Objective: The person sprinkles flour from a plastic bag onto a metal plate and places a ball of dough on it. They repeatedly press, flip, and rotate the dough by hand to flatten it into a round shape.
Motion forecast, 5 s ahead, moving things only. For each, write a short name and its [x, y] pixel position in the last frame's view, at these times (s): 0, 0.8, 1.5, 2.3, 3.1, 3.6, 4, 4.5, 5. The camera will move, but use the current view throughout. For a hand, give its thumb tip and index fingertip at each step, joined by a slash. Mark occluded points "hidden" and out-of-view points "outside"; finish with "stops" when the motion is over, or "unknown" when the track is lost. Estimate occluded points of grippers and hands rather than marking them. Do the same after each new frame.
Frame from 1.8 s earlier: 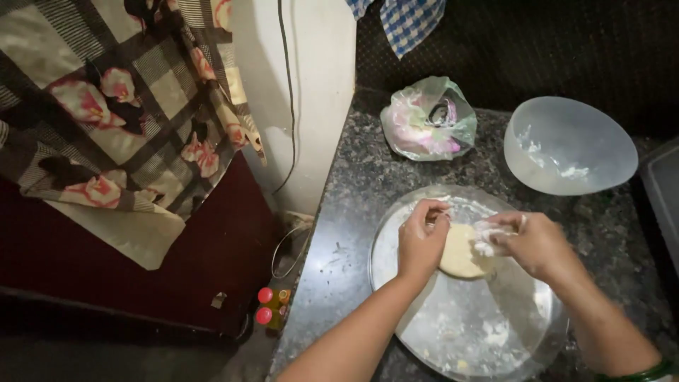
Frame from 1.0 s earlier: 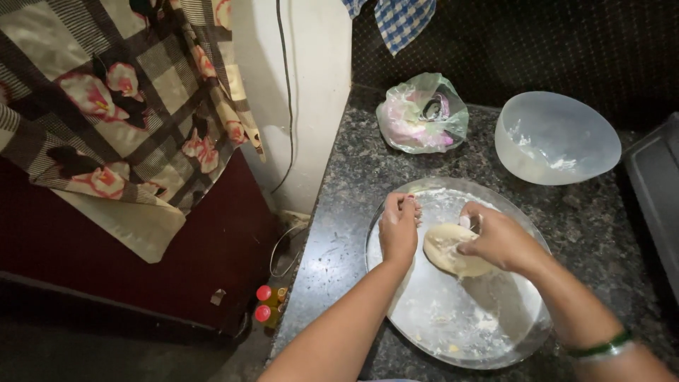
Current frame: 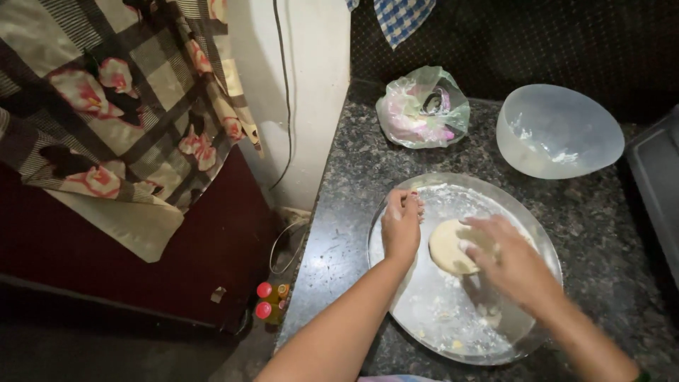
round of pale dough: [459, 246] [463, 254] [464, 251] [460, 259] [459, 260] [460, 258] [465, 270] [460, 255] [462, 255]
left hand: [414, 193]/[416, 199] [419, 198]/[419, 201] [418, 198]/[419, 200] [414, 196]/[422, 204] [415, 195]/[423, 205] [416, 196]/[424, 205] [416, 194]/[424, 203] [425, 197]/[450, 198] [424, 196]/[451, 199]
right hand: [468, 250]/[467, 222] [465, 253]/[474, 236] [456, 254]/[449, 224] [446, 287]/[454, 232] [447, 292]/[436, 247] [461, 306]/[450, 253] [475, 264]/[480, 249] [445, 282]/[453, 241] [436, 278]/[441, 234]

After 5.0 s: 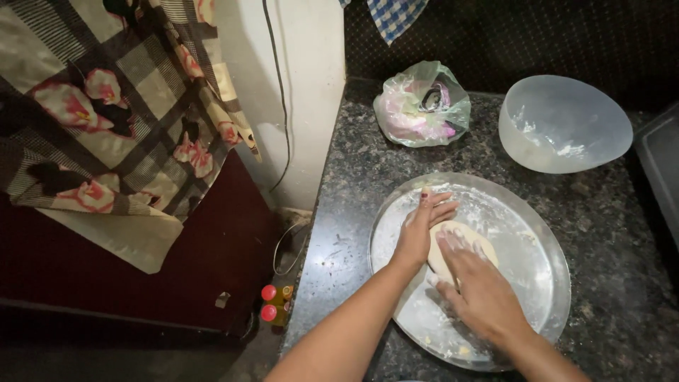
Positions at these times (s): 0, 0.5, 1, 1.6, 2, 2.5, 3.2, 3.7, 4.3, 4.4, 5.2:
left hand: [422, 194]/[450, 196] [419, 192]/[448, 194] [424, 190]/[452, 197] [432, 193]/[453, 200] [430, 194]/[451, 201] [428, 193]/[451, 200] [407, 189]/[437, 191] [405, 189]/[435, 190] [417, 192]/[442, 195] [418, 192]/[441, 195] [412, 190]/[436, 191]
right hand: [437, 278]/[441, 233] [437, 298]/[436, 251] [448, 314]/[432, 270] [456, 301]/[454, 250] [453, 280]/[461, 236] [446, 263]/[462, 232] [429, 275]/[436, 232] [424, 293]/[428, 244] [471, 285]/[459, 257] [462, 305]/[456, 260] [468, 238]/[476, 211]

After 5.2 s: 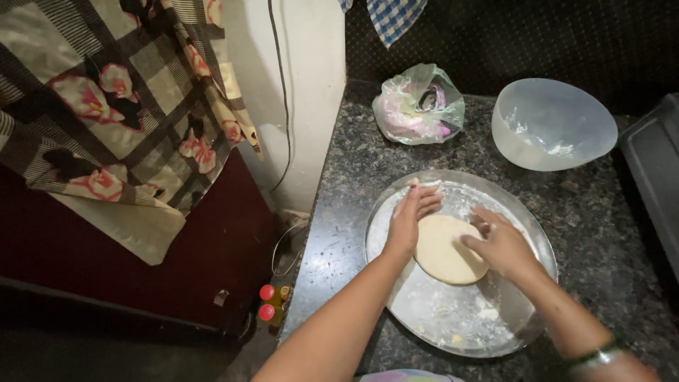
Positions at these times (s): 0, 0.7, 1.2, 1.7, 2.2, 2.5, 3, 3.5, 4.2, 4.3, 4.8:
left hand: [412, 188]/[434, 191] [405, 185]/[433, 190] [407, 187]/[434, 192] [406, 187]/[433, 193] [405, 187]/[433, 193] [406, 186]/[435, 195] [409, 187]/[435, 196] [411, 187]/[436, 196] [402, 186]/[431, 194] [400, 186]/[429, 191] [392, 185]/[425, 189]
right hand: [465, 236]/[473, 210] [479, 255]/[498, 245] [441, 254]/[452, 223] [415, 273]/[428, 234] [423, 274]/[423, 236] [414, 286]/[422, 241] [436, 299]/[436, 244] [469, 267]/[461, 241] [435, 251]/[448, 222] [436, 236]/[442, 220] [425, 280]/[423, 240]

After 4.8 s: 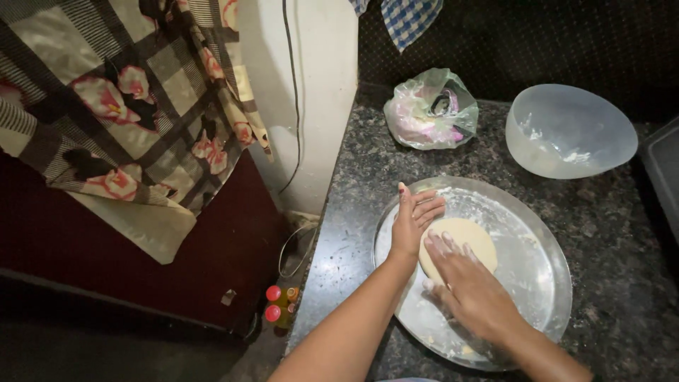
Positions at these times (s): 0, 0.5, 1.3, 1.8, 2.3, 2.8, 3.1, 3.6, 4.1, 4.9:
left hand: [400, 189]/[434, 193] [404, 187]/[436, 193] [418, 196]/[441, 193] [426, 201]/[446, 191] [419, 194]/[445, 193] [423, 192]/[449, 196] [424, 193]/[448, 198] [427, 193]/[449, 197] [431, 195]/[451, 200] [415, 193]/[439, 191]
right hand: [433, 285]/[431, 244] [462, 238]/[468, 222] [446, 264]/[462, 221] [436, 258]/[447, 222] [436, 282]/[437, 242] [447, 293]/[439, 251] [451, 311]/[447, 254] [471, 267]/[471, 240] [448, 264]/[477, 230] [424, 267]/[438, 226]

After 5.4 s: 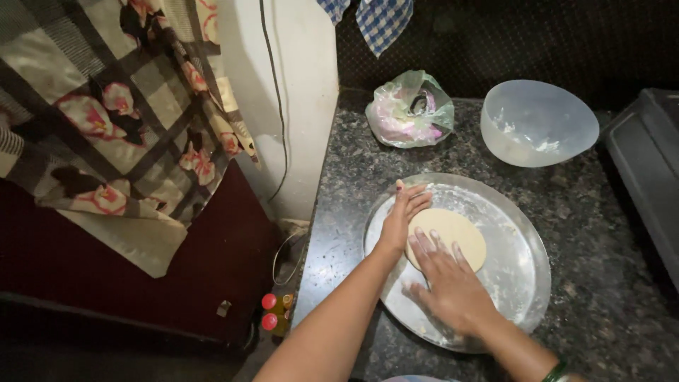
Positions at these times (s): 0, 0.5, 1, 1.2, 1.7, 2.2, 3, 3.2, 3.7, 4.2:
left hand: [399, 189]/[424, 189] [387, 181]/[419, 187] [381, 197]/[405, 193] [397, 205]/[412, 197] [388, 205]/[405, 193] [384, 202]/[403, 192] [385, 200]/[406, 194] stops
right hand: [411, 284]/[417, 237] [456, 232]/[464, 223] [482, 255]/[497, 252] [443, 239]/[450, 209] [419, 260]/[427, 211] [423, 281]/[417, 235] [448, 273]/[435, 237] [447, 295]/[437, 242] [456, 278]/[448, 248] [450, 221]/[451, 219]

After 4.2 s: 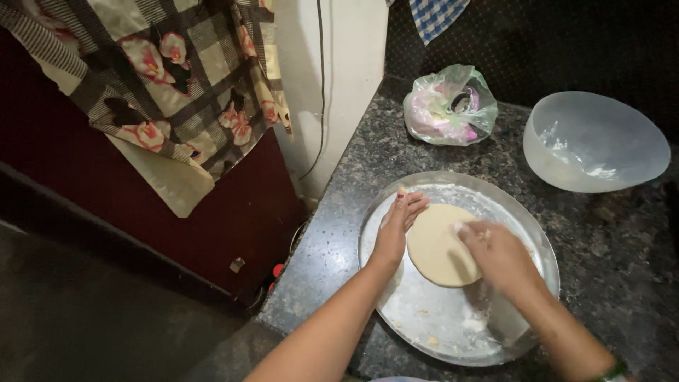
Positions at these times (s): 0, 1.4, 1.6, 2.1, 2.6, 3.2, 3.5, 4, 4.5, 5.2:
left hand: [400, 198]/[421, 196] [401, 198]/[420, 194] [397, 196]/[418, 192] [413, 199]/[430, 195] [426, 202]/[437, 199] [424, 201]/[438, 201] [421, 200]/[437, 200] [388, 189]/[415, 188] [397, 193]/[419, 190] [398, 192]/[419, 189]
right hand: [458, 230]/[462, 229] [421, 244]/[437, 213] [408, 265]/[425, 219] [414, 275]/[418, 238] [424, 301]/[422, 255] [479, 251]/[457, 241] [454, 269]/[460, 229] [453, 239]/[456, 226] [440, 254]/[455, 219] [419, 246]/[429, 213]

